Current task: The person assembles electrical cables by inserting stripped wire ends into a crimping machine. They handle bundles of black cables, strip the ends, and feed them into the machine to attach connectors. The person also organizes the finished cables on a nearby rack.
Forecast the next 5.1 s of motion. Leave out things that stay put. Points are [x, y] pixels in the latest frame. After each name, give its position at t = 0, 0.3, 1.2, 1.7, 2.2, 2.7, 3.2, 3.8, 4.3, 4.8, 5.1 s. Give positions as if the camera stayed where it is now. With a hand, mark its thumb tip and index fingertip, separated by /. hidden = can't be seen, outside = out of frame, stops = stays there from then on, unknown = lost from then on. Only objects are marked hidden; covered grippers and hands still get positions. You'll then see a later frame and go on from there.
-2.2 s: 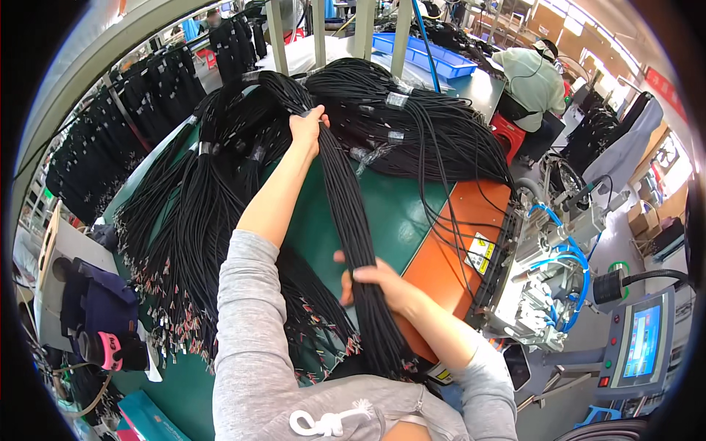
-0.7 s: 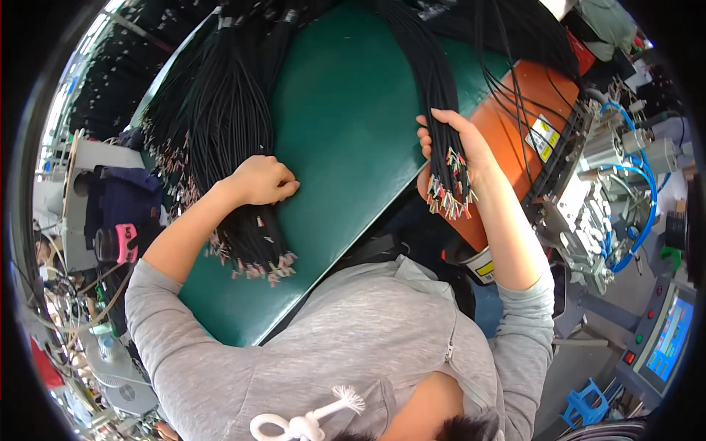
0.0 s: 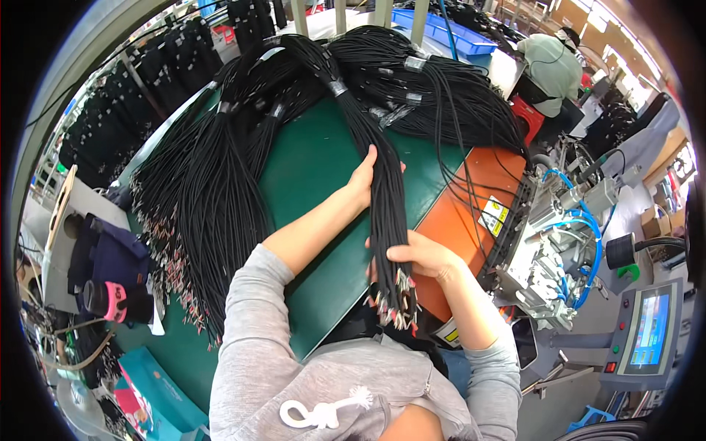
black cable bundle: [370, 143] [366, 155] [412, 164] [435, 184] [451, 217] [452, 229] [462, 227] [452, 228] [442, 231] stops
single black cable: hidden hidden hidden hidden hidden hidden [498, 295] [494, 295] [487, 294] stops
left hand: [370, 148]/[393, 162] [380, 174]/[386, 183] [377, 178]/[367, 183] [373, 181]/[366, 150] [460, 286]/[487, 281] [464, 303]/[478, 297] [479, 301]/[489, 290] [473, 302]/[481, 294] [465, 302]/[484, 303] [467, 298]/[485, 300] [465, 299]/[482, 295]
right hand: [386, 251]/[370, 246] [392, 192]/[385, 199] [456, 265]/[443, 259] [477, 306]/[465, 298] [504, 327]/[471, 316] [475, 319]/[488, 310] [488, 302]/[502, 300] [488, 301]/[496, 303] [488, 308]/[490, 310] [484, 307]/[486, 310] [482, 306]/[478, 309]

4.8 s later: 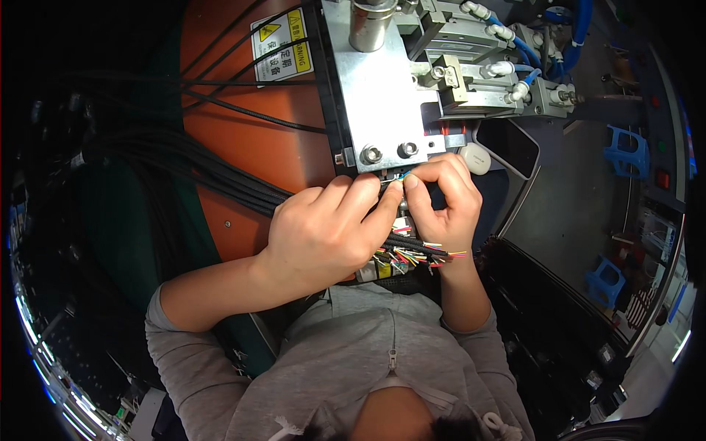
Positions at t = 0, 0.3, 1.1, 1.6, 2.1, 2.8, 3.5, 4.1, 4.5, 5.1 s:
black cable bundle: [226, 179] [225, 173] [207, 149] [218, 153] [219, 160] [224, 175] [218, 169] [213, 161] [214, 163] [219, 162]
single black cable: [381, 187] [380, 177] [270, 115] stops
single black cable: hidden hidden [403, 219] [400, 204] [396, 204] [382, 189] [373, 181] [283, 161] stops
single black cable: hidden hidden hidden hidden hidden hidden hidden [411, 218] [396, 212] [395, 206]
left hand: [364, 202]/[396, 182] [361, 208]/[384, 180] [366, 226]/[394, 210] [383, 215]/[386, 195] [371, 216]/[380, 203] [364, 205]/[392, 185] [346, 206]/[357, 186] [368, 227]/[396, 213] [378, 221]/[378, 199] [366, 218]/[382, 200]
right hand: [409, 176]/[416, 180] [405, 172]/[405, 178] [393, 229]/[405, 215] [394, 203]/[410, 187] [403, 201]/[419, 201] [411, 182]/[417, 188] [403, 179]/[411, 174] [401, 222]/[416, 212] [398, 204]/[418, 189] [410, 200]/[424, 197]

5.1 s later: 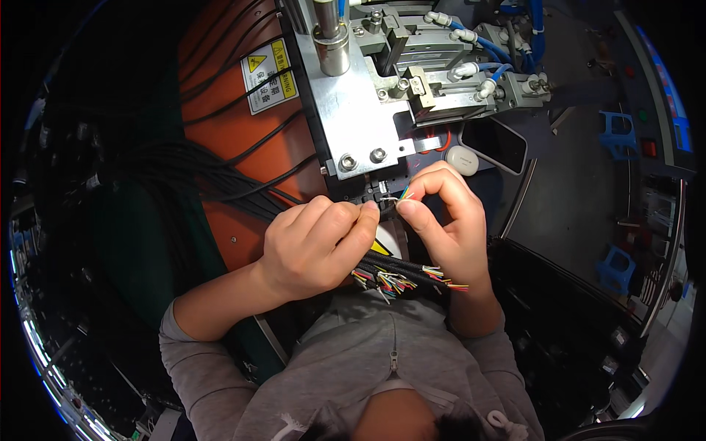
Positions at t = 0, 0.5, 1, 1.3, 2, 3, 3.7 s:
black cable bundle: [223, 182] [229, 189] [228, 188] [226, 183] [210, 192] [203, 166] [205, 169]
single black cable: [383, 209] [374, 198] [366, 195] [364, 185] [321, 173] hidden hidden
left hand: [358, 224]/[369, 205] [358, 224]/[385, 195] [354, 217]/[375, 194] [353, 210]/[361, 195] [324, 205]/[314, 193] [342, 184]/[314, 188] [328, 188]/[297, 198]
right hand: [396, 204]/[409, 200] [401, 186]/[406, 185] [394, 181]/[400, 185] [386, 181]/[392, 181] [400, 252]/[399, 228] [437, 189]/[442, 177] [478, 182]/[479, 174]

